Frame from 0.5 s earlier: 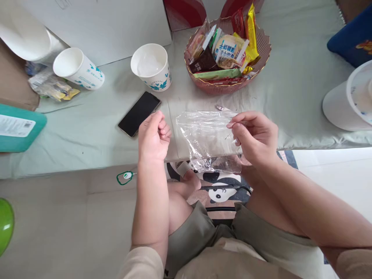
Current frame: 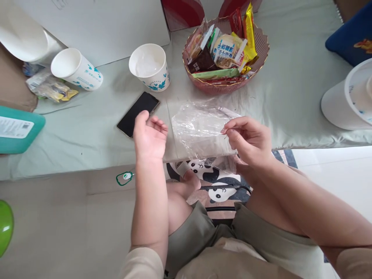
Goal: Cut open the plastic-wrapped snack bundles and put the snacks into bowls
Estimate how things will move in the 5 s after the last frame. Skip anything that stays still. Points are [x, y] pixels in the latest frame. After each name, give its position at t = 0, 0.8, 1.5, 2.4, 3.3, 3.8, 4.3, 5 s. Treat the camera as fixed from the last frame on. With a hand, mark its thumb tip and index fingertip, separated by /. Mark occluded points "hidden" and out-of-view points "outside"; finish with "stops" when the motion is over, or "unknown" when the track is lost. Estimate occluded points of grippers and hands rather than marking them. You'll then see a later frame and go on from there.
clear plastic wrap sheet: [203, 136] [198, 140] [182, 126] [219, 163] [217, 132] [218, 123] [215, 123] [224, 114]
left hand: [150, 105]/[149, 113] [157, 110]/[147, 107] [165, 127]/[154, 120] [198, 141]/[144, 95] [209, 134]/[201, 131] [192, 119]/[193, 125] [190, 117]/[184, 134] [203, 132]/[204, 136]
right hand: [227, 130]/[223, 132] [224, 135]/[219, 137] [214, 133]/[223, 108] [240, 161]/[286, 101] [223, 130]/[229, 129] [221, 137]/[227, 137] [223, 135]/[228, 135] [227, 127]/[233, 129]

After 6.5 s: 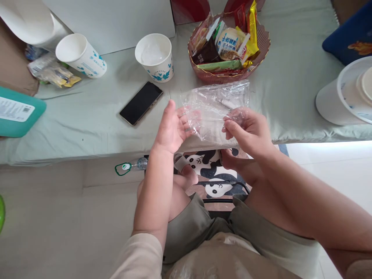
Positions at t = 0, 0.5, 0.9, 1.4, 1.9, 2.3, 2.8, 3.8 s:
clear plastic wrap sheet: [215, 111] [211, 113] [210, 102] [206, 128] [202, 140] [193, 131] [200, 132] [200, 150]
left hand: [185, 99]/[189, 109] [197, 120]/[183, 98] [192, 124]/[193, 103] [191, 125]/[196, 123] [201, 127]/[200, 112] [179, 112]/[174, 108] [189, 119]/[184, 113] [196, 131]/[192, 117]
right hand: [220, 124]/[226, 127] [223, 117]/[223, 114] [221, 127]/[233, 88] [215, 137]/[214, 134] [209, 154]/[213, 151] [216, 144]/[210, 124] [219, 126]/[219, 129] [219, 132]/[220, 134]

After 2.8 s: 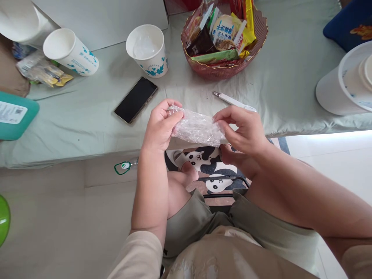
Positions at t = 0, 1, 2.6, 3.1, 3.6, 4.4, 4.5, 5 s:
clear plastic wrap sheet: [196, 128] [197, 146] [199, 104] hidden hidden hidden hidden hidden
left hand: [185, 115]/[180, 109] [192, 127]/[188, 113] [175, 113]/[174, 113] [161, 113]/[161, 114] [159, 110]/[161, 112] [179, 100]/[179, 102] [184, 97]/[184, 101] [154, 75]/[147, 76]
right hand: [216, 121]/[216, 124] [216, 127]/[217, 129] [197, 107]/[203, 108] unknown

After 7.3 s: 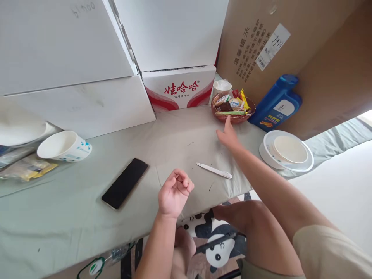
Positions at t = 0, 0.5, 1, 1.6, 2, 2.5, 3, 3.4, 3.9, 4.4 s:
pink scalloped bowl of snacks: [232, 108] [231, 93] [211, 105] [211, 105] [211, 105] [211, 105] [211, 105] [211, 105] hidden hidden
white rounded square bowl: [20, 130] [20, 130] [20, 130] [28, 122] [11, 129] [174, 136] [191, 136] stops
empty leaf-print paper cup: [64, 147] [64, 147] [64, 147] [64, 147] [64, 147] [64, 147] [65, 158] [144, 140] [138, 139] [138, 139]
white and green wrapped snack bundle: [15, 156] [15, 156] [15, 156] [15, 156] [15, 156] [15, 156] [15, 156] [15, 156] [15, 156] [16, 173]
left hand: [177, 176]/[183, 179] [156, 169]/[164, 166] [111, 192]/[124, 186] [57, 219]/[78, 209] [61, 214]/[80, 207] [55, 222]/[67, 217] [64, 216]/[70, 213] [80, 205]/[83, 205] [45, 225]/[47, 222] [51, 217]/[59, 206]
right hand: [217, 132]/[228, 116] [218, 112]/[223, 98] [145, 139]/[149, 137] [37, 154]/[38, 150] [6, 146]/[11, 146] [146, 166]/[156, 165] [64, 169]/[67, 164] [143, 149]/[148, 147] [47, 173]/[46, 165] [2, 177]/outside

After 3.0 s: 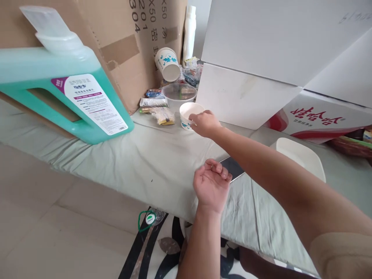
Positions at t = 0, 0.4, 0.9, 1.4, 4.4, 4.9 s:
empty leaf-print paper cup: [190, 116] [257, 138] [260, 137] stops
yellow plastic-wrapped snack bundle: [163, 116] [163, 116] [163, 116] [163, 116] [177, 139] [177, 138]
white and green wrapped snack bundle: [153, 104] [153, 104] [153, 104] [148, 107] [171, 126] [170, 126]
blue and orange wrapped snack bundle: [154, 94] [154, 94] [154, 94] [151, 96] [161, 112] [158, 116]
green and blue wrapped snack bundle: [186, 92] [186, 92] [186, 92] [186, 92] hidden [173, 92]
left hand: [205, 164]/[212, 165] [222, 165]/[232, 167] [189, 162]/[195, 160] [182, 156]/[187, 151] unknown
right hand: [192, 125]/[190, 122] [256, 147]/[254, 147] [187, 121]/[184, 114] [146, 106]/[146, 97] [157, 125]/[154, 126] [158, 125]/[154, 125]

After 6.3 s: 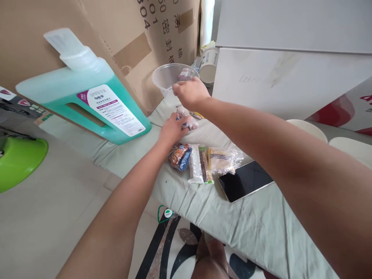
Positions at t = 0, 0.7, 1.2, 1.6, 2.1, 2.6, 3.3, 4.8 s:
clear plastic bowl: [174, 81] [180, 87] stops
yellow plastic-wrapped snack bundle: [224, 160] [224, 160] [234, 161] [343, 193] outside outside outside outside
green and blue wrapped snack bundle: [188, 118] [189, 125] [198, 128] stops
left hand: [186, 128]/[189, 118] [192, 137]/[194, 129] [232, 173]/[234, 149] [349, 206]/[320, 168] outside outside outside/[362, 217] outside/[369, 228]
right hand: [183, 93]/[176, 95] [192, 119]/[192, 111] outside outside outside outside outside outside

